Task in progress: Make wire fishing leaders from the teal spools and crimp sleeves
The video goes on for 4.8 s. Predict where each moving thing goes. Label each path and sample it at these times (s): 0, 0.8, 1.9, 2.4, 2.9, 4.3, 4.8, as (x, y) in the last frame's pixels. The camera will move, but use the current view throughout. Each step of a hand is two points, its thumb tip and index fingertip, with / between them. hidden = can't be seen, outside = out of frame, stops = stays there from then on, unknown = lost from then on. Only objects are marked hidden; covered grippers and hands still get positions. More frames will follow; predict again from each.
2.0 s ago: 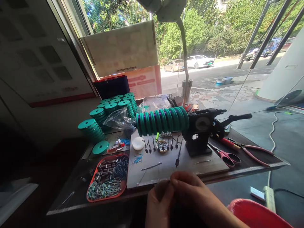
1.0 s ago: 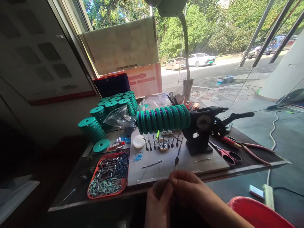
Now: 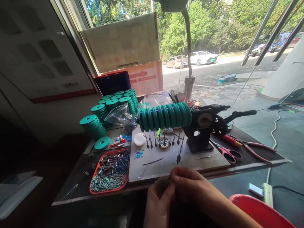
thin fishing leader with dark weight: (179, 159) (181, 160) (176, 159) (180, 159) (199, 164) (167, 153) (178, 157)
left hand: (176, 183)/(180, 196) (179, 184)/(182, 192) (172, 190)/(170, 188) (181, 188)/(178, 185) (206, 194)/(202, 190) (162, 172)/(159, 174) (177, 181)/(175, 184)
right hand: (173, 177)/(172, 183) (175, 180)/(175, 185) (187, 188)/(184, 191) (209, 218)/(204, 220) unknown

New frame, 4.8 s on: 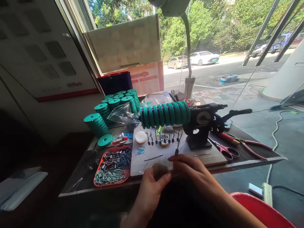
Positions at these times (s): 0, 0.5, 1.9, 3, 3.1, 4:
thin fishing leader with dark weight: (177, 152) (180, 150) (164, 161) (185, 155) (186, 156) (191, 159)
left hand: (175, 173)/(174, 176) (175, 176)/(177, 181) (169, 173)/(175, 175) (186, 185)/(182, 182) (188, 185)/(181, 183) (192, 181)/(189, 181)
right hand: (175, 163)/(170, 161) (181, 168)/(172, 151) (169, 155)/(168, 159) (186, 177)/(189, 185) (189, 180)/(191, 189) (206, 197)/(204, 203)

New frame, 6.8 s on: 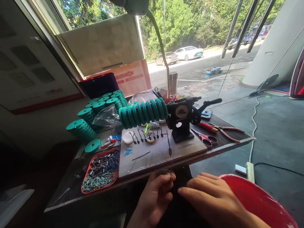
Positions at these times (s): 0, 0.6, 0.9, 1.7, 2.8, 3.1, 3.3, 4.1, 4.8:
thin fishing leader with dark weight: (170, 151) (169, 153) (144, 162) (162, 154) (143, 165) (142, 161) (155, 153) (153, 153) (151, 152)
left hand: (171, 177)/(167, 176) (172, 176)/(171, 184) unknown
right hand: (192, 202)/(181, 191) (181, 196)/(180, 203) (142, 161)/(144, 163) (162, 193)/(161, 194) (140, 173)/(144, 175) (140, 161)/(141, 160) (160, 186)/(156, 183) (147, 169)/(146, 170) (148, 159)/(152, 159)

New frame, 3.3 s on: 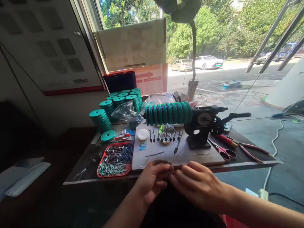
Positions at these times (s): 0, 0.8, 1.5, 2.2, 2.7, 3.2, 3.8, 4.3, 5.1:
thin fishing leader with dark weight: (176, 150) (175, 149) (172, 149) (160, 157) (178, 154) (156, 156) (176, 153) (176, 152) (161, 161)
right hand: (181, 181)/(175, 177) (171, 162)/(167, 164) (172, 154)/(173, 154) (158, 154)/(159, 157) (176, 185)/(172, 184) (150, 150)/(154, 153) (174, 188)/(170, 186) (173, 177)/(171, 178) (159, 162)/(163, 161)

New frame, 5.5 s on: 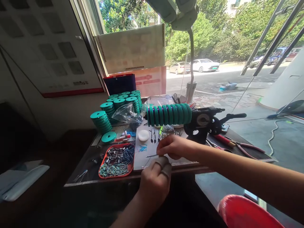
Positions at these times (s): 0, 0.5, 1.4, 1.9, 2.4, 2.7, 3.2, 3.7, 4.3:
thin fishing leader with dark weight: (161, 156) (180, 153) (189, 154) (186, 153) (188, 153) (187, 153) (184, 152) (188, 153) (188, 152)
left hand: (169, 169)/(174, 169) (174, 168)/(173, 168) (181, 172)/(181, 177) (182, 173)/(185, 177) (185, 173)/(186, 179) (186, 173)/(186, 179) (185, 173)/(183, 176) (187, 174)/(185, 177) (189, 174)/(183, 176)
right hand: (158, 154)/(159, 154) (177, 176)/(174, 179) (188, 170)/(179, 168) (183, 173)/(182, 175) (188, 175)/(185, 177) (187, 175)/(185, 176) (191, 171)/(187, 171) (188, 186)/(190, 198) (196, 178)/(193, 180)

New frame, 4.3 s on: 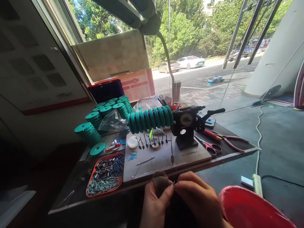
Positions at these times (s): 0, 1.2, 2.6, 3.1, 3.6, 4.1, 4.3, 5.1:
left hand: (174, 183)/(171, 184) (175, 185)/(171, 184) (170, 193)/(171, 185) (170, 195)/(171, 186) (172, 189)/(170, 183) (174, 184)/(170, 182) (174, 184)/(170, 182) (175, 175)/(174, 181)
right hand: (180, 188)/(177, 190) (184, 182)/(177, 183) (173, 180)/(175, 182) (173, 181)/(174, 184) (173, 183)/(172, 186) (173, 195)/(170, 199) (175, 189)/(173, 196) (183, 167)/(182, 171)

